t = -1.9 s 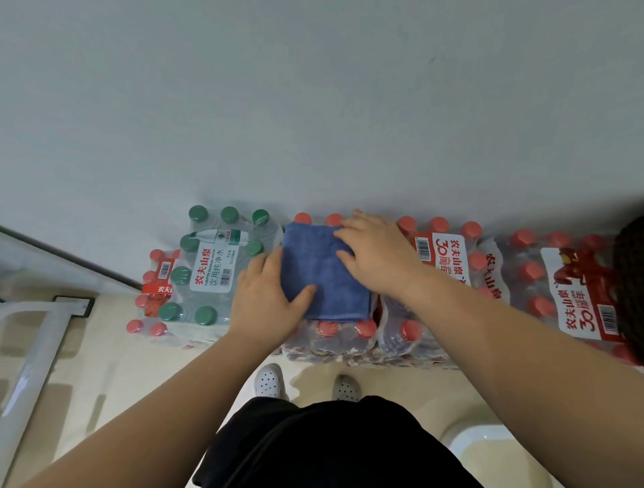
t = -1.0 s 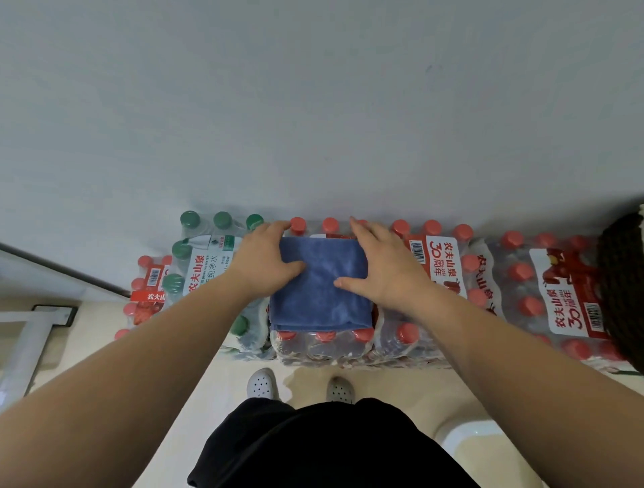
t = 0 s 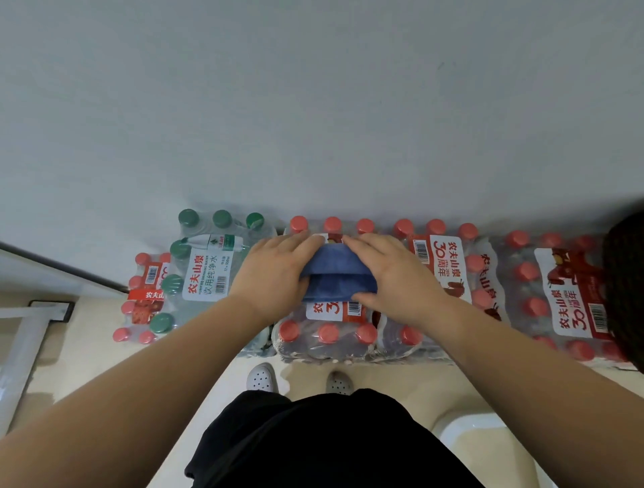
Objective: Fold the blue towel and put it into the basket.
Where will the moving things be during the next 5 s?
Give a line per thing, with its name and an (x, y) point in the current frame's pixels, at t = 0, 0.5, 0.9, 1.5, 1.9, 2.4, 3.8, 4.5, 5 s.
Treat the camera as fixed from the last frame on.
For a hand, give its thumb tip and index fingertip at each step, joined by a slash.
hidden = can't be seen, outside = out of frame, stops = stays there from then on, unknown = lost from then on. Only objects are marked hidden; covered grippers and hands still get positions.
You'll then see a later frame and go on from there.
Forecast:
blue towel: (335, 274) (334, 282) (326, 283) (339, 280) (340, 287) (389, 257) outside outside (575, 268)
dark wicker basket: (625, 287) (625, 287) (625, 287) (625, 287) (625, 287) (625, 287) outside outside outside
left hand: (305, 273)/(311, 244) (339, 329)/(323, 274) (331, 321)/(322, 272) (340, 282)/(321, 238) (334, 302)/(318, 275) (376, 262)/(383, 229) outside (596, 268)/(591, 198) (579, 293)/(576, 240)
right hand: (353, 293)/(346, 235) (340, 321)/(354, 261) (325, 298)/(334, 246) (342, 281)/(345, 238) (344, 298)/(352, 272) (406, 259)/(425, 211) outside outside (562, 240)/(557, 221)

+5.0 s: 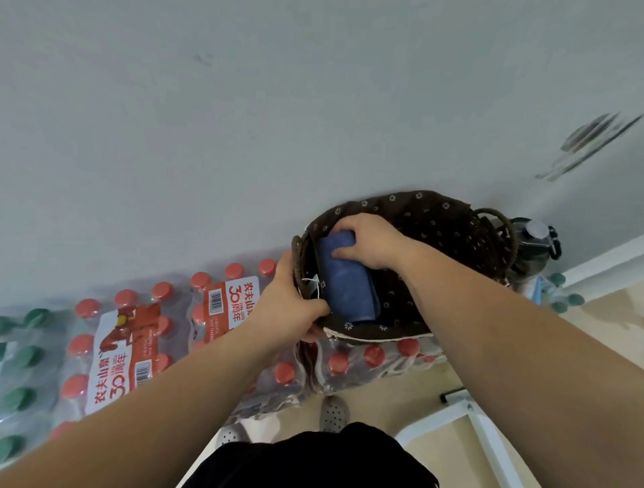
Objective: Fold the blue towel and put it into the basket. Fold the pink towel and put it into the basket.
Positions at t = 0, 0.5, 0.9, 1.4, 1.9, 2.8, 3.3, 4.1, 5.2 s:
blue towel: (347, 279) (341, 276) (342, 275) (342, 278) (347, 275) (355, 267) stops
left hand: (323, 309)/(313, 259) (324, 297)/(320, 256) (323, 294)/(311, 254) (331, 321)/(310, 261) (342, 322)/(307, 269) (278, 418)/(294, 344) outside outside outside
right hand: (331, 256)/(330, 238) (337, 272)/(344, 227) (338, 273)/(345, 222) (345, 305)/(333, 252) (346, 301)/(328, 246) (306, 406)/(337, 367) outside outside outside

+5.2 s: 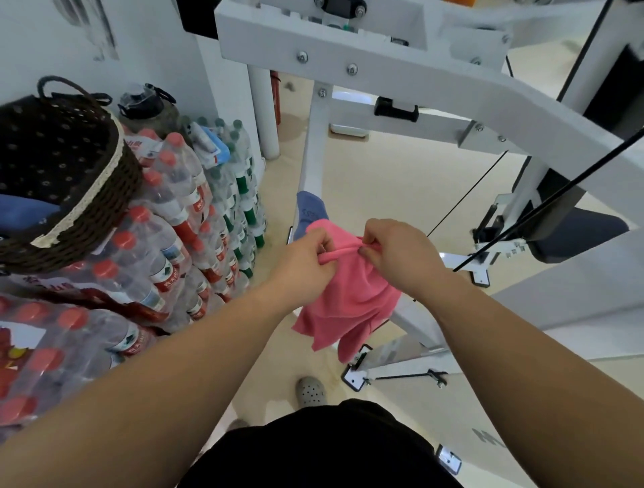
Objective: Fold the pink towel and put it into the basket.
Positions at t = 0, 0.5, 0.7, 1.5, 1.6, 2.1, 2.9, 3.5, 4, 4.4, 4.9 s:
pink towel: (347, 290) (356, 264) (356, 254) outside outside outside outside outside outside outside outside
left hand: (328, 261)/(328, 260) (324, 247)/(325, 247) (310, 221)/(313, 225) (98, 295)/(104, 293) (44, 320)/(48, 318) outside outside outside outside outside outside
right hand: (361, 248)/(369, 247) (386, 173)/(393, 179) (363, 167)/(376, 169) (109, 301)/(86, 284) (50, 334)/(11, 337) outside outside outside outside outside outside

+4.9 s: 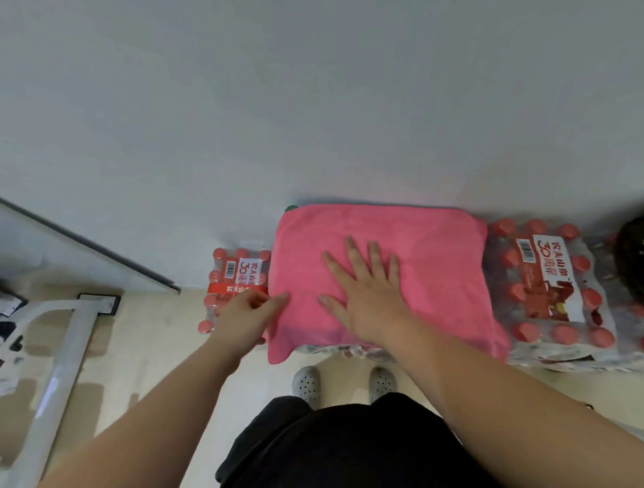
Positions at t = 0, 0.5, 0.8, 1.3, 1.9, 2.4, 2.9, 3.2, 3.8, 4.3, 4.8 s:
pink towel: (382, 277) (374, 282) (369, 280) (358, 276) (372, 279) (366, 282) (335, 300) (341, 298) (285, 296) (376, 280) (434, 282)
left hand: (287, 291)/(277, 304) (276, 273)/(279, 291) (267, 284)/(270, 289) (264, 265)/(257, 267) (280, 293)/(277, 289) (283, 322)/(261, 316) (242, 301)/(225, 314) (263, 336)/(229, 343) (220, 335)/(187, 338) (384, 346)/(360, 333) (478, 343)/(479, 337)
right hand: (319, 293)/(327, 249) (338, 287)/(352, 245) (308, 295)/(314, 251) (279, 253)/(293, 236) (336, 259)/(337, 242) (308, 275)/(321, 273) (293, 248)/(288, 226) (299, 245)/(314, 241) (250, 180)/(246, 177) (387, 195)/(389, 185) (471, 207)/(469, 197)

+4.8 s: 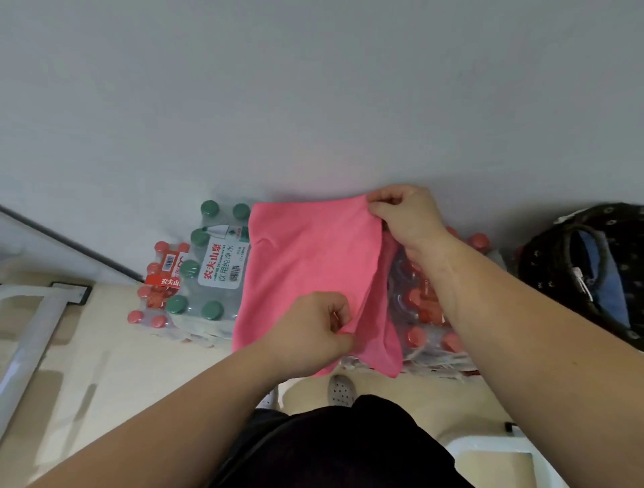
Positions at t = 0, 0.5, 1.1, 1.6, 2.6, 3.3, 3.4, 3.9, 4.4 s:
pink towel: (317, 279) (329, 284) (336, 287) (330, 286) (337, 299) (231, 355) (196, 367) (183, 419) (235, 415)
left hand: (345, 341)/(340, 334) (373, 343)/(378, 336) (317, 242)/(304, 235) (286, 213)/(281, 227) (267, 234)/(275, 235) (118, 285)/(96, 289) (78, 301)/(53, 305) (91, 352)/(85, 356) (112, 332)/(107, 343)
right hand: (371, 209)/(368, 199) (393, 230)/(384, 220) (395, 225)/(399, 221) (381, 223)/(385, 228) (396, 250)/(406, 242) (343, 304)/(352, 302) (321, 329)/(331, 327) (299, 409)/(315, 405) (371, 381)/(395, 396)

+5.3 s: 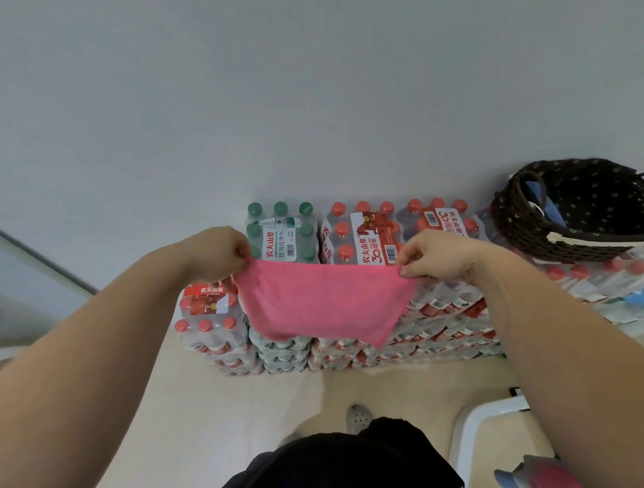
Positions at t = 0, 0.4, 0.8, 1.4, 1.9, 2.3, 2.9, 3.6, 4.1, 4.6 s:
pink towel: (325, 300) (327, 268) (326, 257) (325, 225) (325, 237) (322, 244) (317, 246) (323, 255) stops
left hand: (238, 261)/(246, 268) (251, 227)/(258, 229) (262, 211)/(265, 208) (271, 164)/(264, 175) (264, 256)/(270, 248) (262, 272)/(269, 266) (269, 230)/(262, 230) (305, 256)/(276, 226) (270, 250)/(254, 250) (269, 243)/(250, 230)
right hand: (402, 271)/(397, 274) (391, 225)/(380, 230) (377, 208)/(372, 206) (379, 183)/(373, 182) (383, 233)/(380, 235) (377, 258)/(378, 263) (328, 241)/(338, 220) (315, 295)/(327, 261) (332, 259)/(353, 229) (333, 262)/(355, 230)

